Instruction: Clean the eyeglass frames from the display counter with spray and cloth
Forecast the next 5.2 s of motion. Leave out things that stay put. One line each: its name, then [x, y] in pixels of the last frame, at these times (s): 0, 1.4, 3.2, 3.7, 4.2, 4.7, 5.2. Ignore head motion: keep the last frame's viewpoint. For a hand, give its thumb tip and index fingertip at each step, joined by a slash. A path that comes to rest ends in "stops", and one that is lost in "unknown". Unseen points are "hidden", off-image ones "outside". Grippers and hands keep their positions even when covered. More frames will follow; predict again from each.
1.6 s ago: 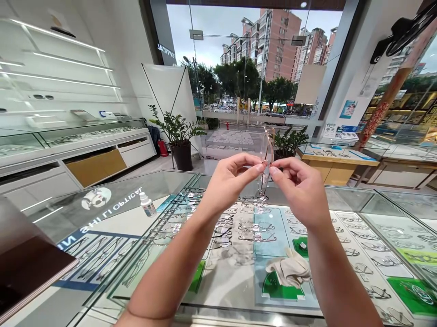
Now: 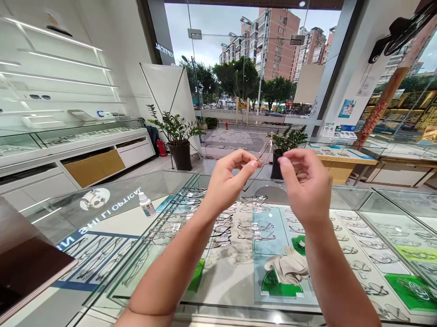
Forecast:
thin metal eyeglasses: [268, 162] [263, 158] [298, 150] [274, 159] [262, 166] [249, 167] [269, 156]
small white spray bottle: [146, 204] [146, 204] [168, 171] [219, 159] [223, 163] [236, 168] [253, 178]
left hand: [259, 163]/[258, 168] [263, 165]/[262, 165] [181, 175]/[178, 173] [209, 133]/[226, 173] [228, 145]/[236, 175] [243, 155]/[242, 178] [261, 166]/[255, 190]
right hand: [283, 161]/[284, 156] [257, 175]/[255, 155] [294, 159]/[287, 158] [271, 166]/[262, 169] [257, 170]/[251, 176] [250, 173]/[244, 183] [270, 160]/[262, 165]

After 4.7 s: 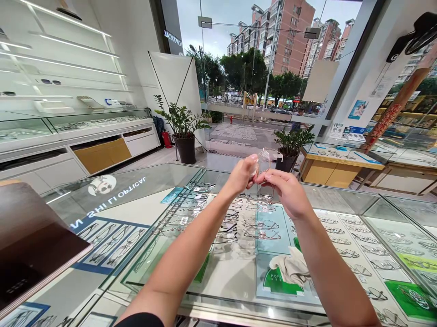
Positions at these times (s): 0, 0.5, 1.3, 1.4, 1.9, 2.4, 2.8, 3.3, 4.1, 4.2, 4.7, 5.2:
thin metal eyeglasses: [264, 168] [285, 159] [299, 162] [303, 162] [300, 186] [304, 187] [305, 187] [303, 184] [269, 201] [268, 203] [263, 206] [261, 208]
small white spray bottle: [255, 170] [270, 181] [184, 169] [166, 178] [147, 194] stops
cream cleaning cloth: [291, 267] [291, 267] [291, 267] [291, 267] [291, 267] [291, 267] [303, 265] [265, 193] [259, 198] [257, 198] [264, 200] [265, 201]
left hand: [258, 155]/[255, 178] [275, 167]/[266, 191] [190, 177]/[187, 174] [174, 185]/[170, 182] [158, 199]/[151, 198] [257, 244]/[257, 236] [304, 257]/[297, 261] [263, 200]/[263, 187] [253, 193]/[256, 192] [255, 195]/[257, 192] [262, 197]/[262, 197] [263, 201]/[263, 201]
right hand: [264, 175]/[258, 184] [285, 162]/[277, 166] [299, 166]/[291, 168] [301, 169]/[294, 171] [299, 191]/[294, 192] [304, 188]/[299, 191] [305, 188]/[300, 190] [301, 190]/[295, 193] [271, 206]/[265, 211] [270, 207]/[264, 211] [263, 212]/[257, 217] [261, 213]/[255, 217]

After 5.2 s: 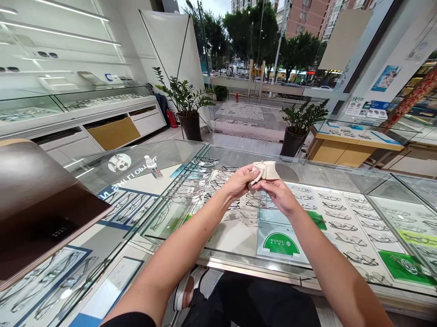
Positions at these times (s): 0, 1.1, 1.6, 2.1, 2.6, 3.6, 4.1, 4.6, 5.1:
thin metal eyeglasses: [260, 179] [260, 177] [262, 176] [260, 180] [268, 176] [261, 176] [267, 173] [267, 172] [263, 177]
cream cleaning cloth: [265, 172] [262, 170] [265, 170] [260, 174] [263, 174] [255, 171] [261, 171] [256, 183] [250, 196]
left hand: [263, 171]/[263, 173] [264, 177]/[266, 166] [260, 168]/[263, 172] [258, 162]/[260, 172] [262, 170]/[265, 167] [261, 166]/[259, 167] [256, 159]/[260, 163] unknown
right hand: [260, 183]/[254, 187] [261, 182]/[258, 184] [263, 181]/[259, 183] [260, 182]/[258, 180] [273, 171]/[275, 170] [257, 182]/[258, 187] [272, 175]/[270, 178] [276, 175]/[273, 175] [269, 179]/[265, 178]

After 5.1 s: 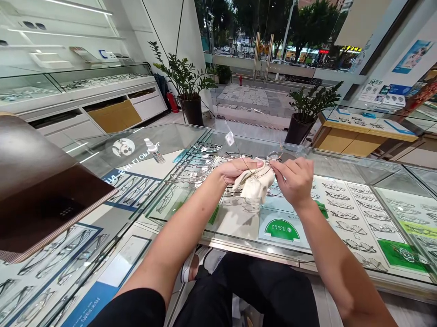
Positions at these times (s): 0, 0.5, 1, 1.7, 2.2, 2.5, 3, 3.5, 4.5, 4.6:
thin metal eyeglasses: [268, 163] [269, 161] [276, 160] [276, 158] [276, 158] [274, 159] [282, 156] [274, 170] [271, 179] [271, 179]
cream cleaning cloth: [254, 183] [265, 179] [272, 177] [272, 180] [275, 181] [269, 180] [262, 165] [263, 166] [261, 173] [261, 173]
left hand: [265, 164]/[262, 172] [273, 178]/[269, 175] [272, 167]/[270, 177] [280, 168]/[275, 169] [279, 166]/[277, 170] [279, 168]/[273, 171] [266, 155]/[265, 155] [266, 156]/[262, 164] [269, 172]/[268, 170] [270, 173]/[268, 171]
right hand: [274, 166]/[270, 165] [271, 165]/[269, 168] [278, 160]/[277, 162] [277, 159]/[276, 161] [280, 158]/[279, 162] [276, 159]/[274, 162] [286, 155]/[282, 159] [274, 167]/[272, 171] [270, 174]/[273, 178] [270, 175]/[273, 178]

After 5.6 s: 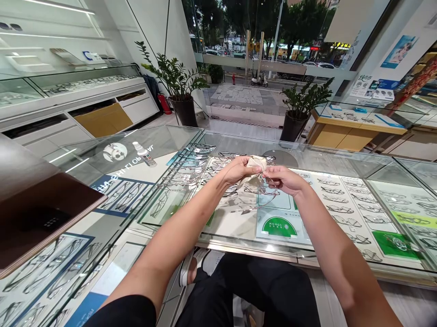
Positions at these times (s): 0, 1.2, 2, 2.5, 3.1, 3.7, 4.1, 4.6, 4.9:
thin metal eyeglasses: [264, 177] [264, 171] [265, 156] [266, 144] [264, 158] [267, 157] [268, 156] [270, 154] [267, 157]
cream cleaning cloth: [255, 169] [254, 164] [242, 199] [252, 172] [254, 169] [258, 170] stops
left hand: [265, 172]/[262, 170] [259, 153]/[261, 159] [250, 176]/[247, 190] [259, 163]/[262, 166] [265, 160]/[262, 167] [264, 157]/[261, 166] [267, 163]/[263, 164] [267, 162]/[265, 165] [267, 159]/[263, 166]
right hand: [263, 173]/[266, 177] [266, 166]/[266, 169] [277, 192]/[288, 211] [271, 149]/[277, 156] [266, 158]/[264, 158] [265, 158]/[264, 161] [266, 158]/[263, 159] [269, 156]/[266, 158] [266, 158]/[265, 161]

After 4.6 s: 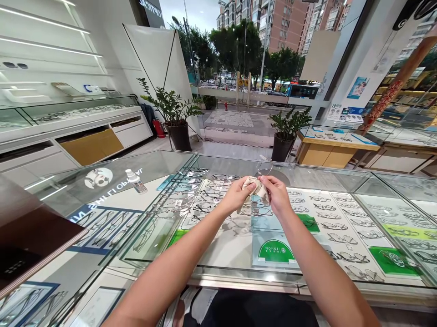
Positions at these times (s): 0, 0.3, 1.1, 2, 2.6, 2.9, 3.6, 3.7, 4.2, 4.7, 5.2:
thin metal eyeglasses: [262, 176] [259, 179] [278, 166] [284, 163] [278, 166] [267, 175] [264, 187] [264, 187] [250, 171] [255, 173] [257, 173]
cream cleaning cloth: [254, 188] [253, 190] [253, 191] [275, 246] [270, 244] stops
left hand: [259, 184]/[257, 186] [258, 181]/[255, 188] [253, 177]/[257, 178] [283, 247]/[283, 234] [255, 180]/[258, 181] [252, 177]/[258, 180] [267, 199]/[262, 171] [267, 200]/[262, 176] [248, 176]/[234, 162] [253, 179]/[239, 165] [252, 178]/[237, 165]
right hand: [260, 178]/[258, 180] [257, 180]/[257, 183] [284, 167]/[282, 169] [286, 166]/[284, 168] [281, 168]/[279, 170] [272, 174]/[270, 176] [269, 192]/[273, 198] [269, 192]/[274, 198] [257, 183]/[272, 165] [259, 180]/[270, 169] [264, 178]/[278, 166]

